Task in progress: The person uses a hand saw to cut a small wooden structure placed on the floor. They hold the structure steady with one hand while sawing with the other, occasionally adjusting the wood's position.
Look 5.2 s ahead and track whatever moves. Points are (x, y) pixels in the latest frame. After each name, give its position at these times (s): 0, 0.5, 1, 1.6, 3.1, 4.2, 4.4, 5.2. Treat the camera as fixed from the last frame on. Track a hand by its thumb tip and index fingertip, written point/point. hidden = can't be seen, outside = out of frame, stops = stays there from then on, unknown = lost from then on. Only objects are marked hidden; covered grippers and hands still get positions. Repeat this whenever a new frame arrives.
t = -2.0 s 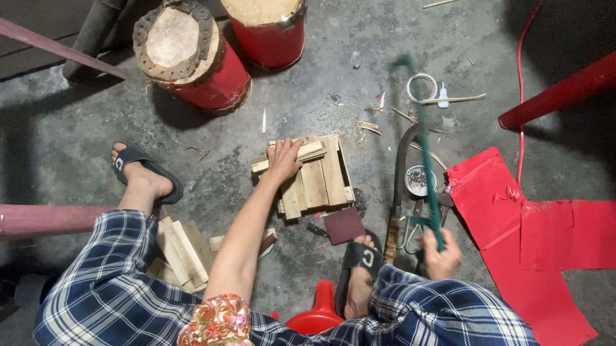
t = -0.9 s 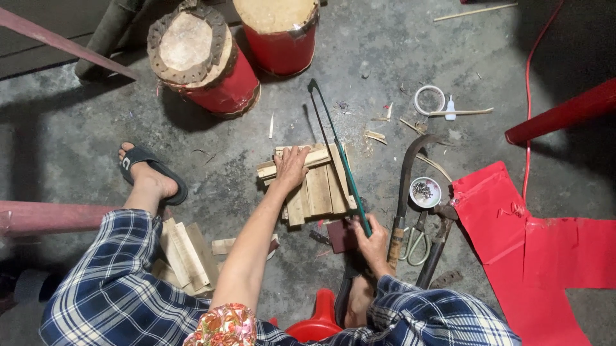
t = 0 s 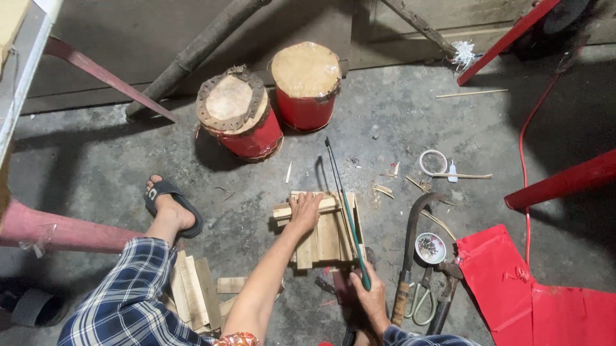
green hacksaw: (346, 211) (345, 210) (348, 208) (348, 207) (345, 197) stops
sickle with wrapped handle: (403, 286) (403, 286) (403, 286) (403, 286) (403, 286) (402, 291) (405, 292) (485, 249)
stack of wooden strips: (305, 208) (304, 209) (258, 229) (248, 250) stops
left hand: (313, 215)/(325, 197) (320, 214)/(326, 195) (271, 220)/(268, 199) (329, 215)/(329, 192) (336, 205)/(331, 200) (348, 228)/(334, 209) (347, 227)/(334, 209) (351, 230)/(339, 207)
right hand: (353, 275)/(360, 258) (354, 272)/(358, 254) (356, 270)/(361, 253) (356, 269)/(360, 252) (351, 257)/(355, 240) (389, 298)/(399, 302) (396, 301)/(404, 300) (477, 244)/(492, 244)

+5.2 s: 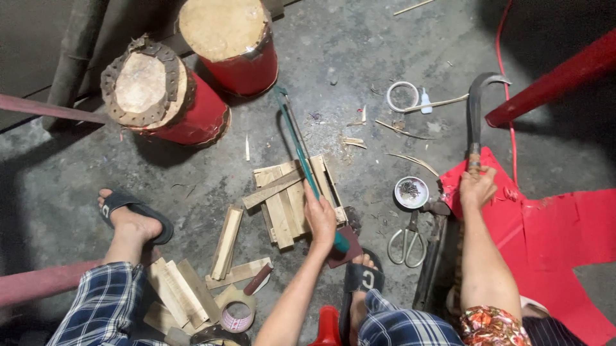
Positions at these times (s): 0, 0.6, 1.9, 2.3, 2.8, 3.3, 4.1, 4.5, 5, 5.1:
green hacksaw: (305, 168) (312, 169) (318, 164) (308, 169) (307, 172) (308, 173) (305, 161) (306, 165) (307, 169) (301, 155)
sickle with wrapped handle: (473, 178) (467, 194) stops
left hand: (325, 201)/(306, 180) (329, 199)/(311, 178) (308, 171)/(302, 166) (308, 173)/(300, 166) (305, 175)/(299, 167) (305, 174)/(300, 168) (307, 171)/(299, 169) (302, 169)/(300, 167) (300, 165)/(300, 167) (304, 165)/(299, 168)
right hand: (464, 174)/(480, 170) (342, 274)/(352, 226) (333, 224)/(337, 237) (328, 229)/(335, 243) (329, 234)/(336, 247) (328, 234)/(335, 247) (321, 215)/(330, 231) (324, 222)/(322, 218) (325, 225)/(322, 222) (319, 211)/(320, 220)

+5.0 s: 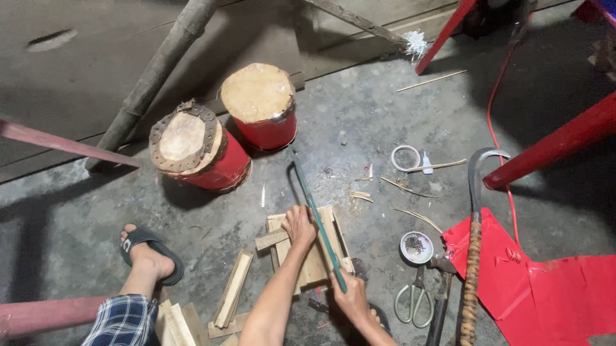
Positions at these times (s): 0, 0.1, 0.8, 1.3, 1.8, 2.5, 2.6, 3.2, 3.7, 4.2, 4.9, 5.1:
green hacksaw: (317, 217) (312, 204) (316, 210) (313, 198) (317, 208) (318, 205) (317, 205) (317, 207) (318, 209) (319, 213) (317, 201) (313, 187)
left hand: (310, 214)/(310, 215) (313, 213)/(309, 217) (310, 219)/(312, 216) (315, 217)/(311, 215) (316, 222)/(312, 214) (311, 228)/(314, 215) (310, 227)/(312, 214) (316, 220)/(310, 215) stops
right hand: (331, 273)/(328, 270) (326, 258)/(327, 267) (329, 264)/(328, 261) (325, 249)/(325, 256) (328, 259)/(327, 259) (329, 259)/(328, 267) (328, 259)/(327, 263) (326, 261)/(326, 268) (328, 267)/(329, 257) (321, 263)/(328, 280) (323, 252)/(329, 267) (322, 233)/(325, 247)

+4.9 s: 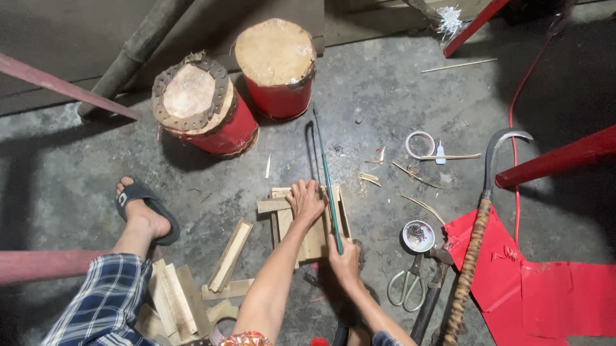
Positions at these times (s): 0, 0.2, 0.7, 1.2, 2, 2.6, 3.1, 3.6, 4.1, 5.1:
green hacksaw: (327, 179) (324, 164) (325, 163) (327, 177) (322, 176) (323, 162) (324, 170) (328, 176) (326, 158) (327, 171)
right hand: (327, 231)/(331, 247) (328, 212)/(329, 226) (322, 220)/(323, 234) (330, 233)/(325, 233) (323, 229)/(327, 245) (320, 215)/(322, 229) (322, 227)/(325, 242) (324, 229)/(325, 243) (322, 211)/(324, 226) (321, 225)/(322, 240)

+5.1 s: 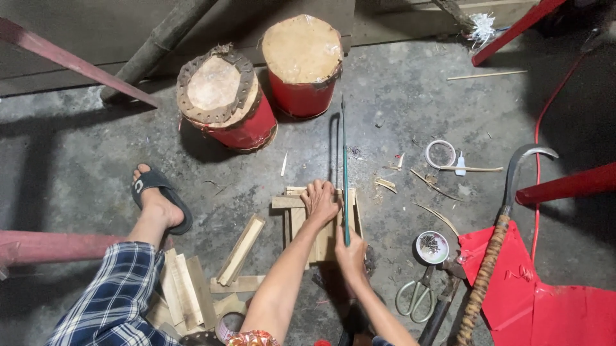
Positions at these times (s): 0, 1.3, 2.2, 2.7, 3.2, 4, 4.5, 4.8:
green hacksaw: (346, 171) (340, 170) (346, 177) (345, 171) (367, 164) (384, 162) (381, 197) (369, 213)
left hand: (342, 199)/(331, 194) (333, 201)/(329, 193) (335, 198)/(333, 192) (340, 199)/(331, 193) (343, 200)/(335, 194) (291, 223)/(282, 227) (283, 232)/(267, 227) (293, 231)/(283, 227)
right hand: (334, 226)/(334, 241) (337, 228)/(337, 242) (342, 232)/(341, 240) (339, 223)/(339, 237) (370, 224)/(369, 237) (377, 225)/(372, 236) (363, 254)/(357, 266) (350, 271)/(343, 287)

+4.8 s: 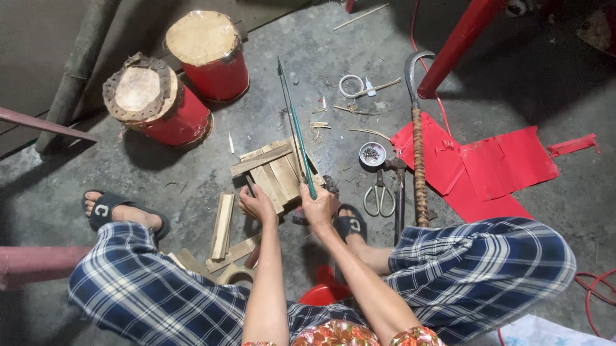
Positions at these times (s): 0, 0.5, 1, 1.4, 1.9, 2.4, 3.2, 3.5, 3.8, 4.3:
green hacksaw: (297, 130) (294, 138) (303, 122) (294, 120) (309, 115) (311, 115) (308, 119) (309, 122) (298, 128) (294, 137)
stack of wooden strips: (222, 226) (222, 226) (222, 226) (222, 226) (222, 226) (222, 226) (212, 239) (214, 238) (188, 248) (188, 248)
dark red sandpaper sheet: (320, 208) (320, 208) (320, 208) (320, 208) (324, 215) (328, 221) (321, 224) stops
left hand: (255, 186)/(246, 189) (254, 190)/(251, 191) (254, 197)/(243, 201) (256, 187)/(237, 182) (311, 195)/(309, 194) (324, 231)/(323, 213) (225, 249)/(213, 243) (232, 247)/(210, 243) (231, 197)/(212, 191) outside
right hand: (304, 182)/(305, 196) (302, 191)/(301, 204) (314, 175)/(315, 188) (308, 169)/(309, 181) (317, 166)/(317, 176) (319, 167)/(319, 179) (316, 169)/(315, 180) (316, 171)/(317, 181) (308, 175)/(311, 176) (308, 181)/(310, 182)

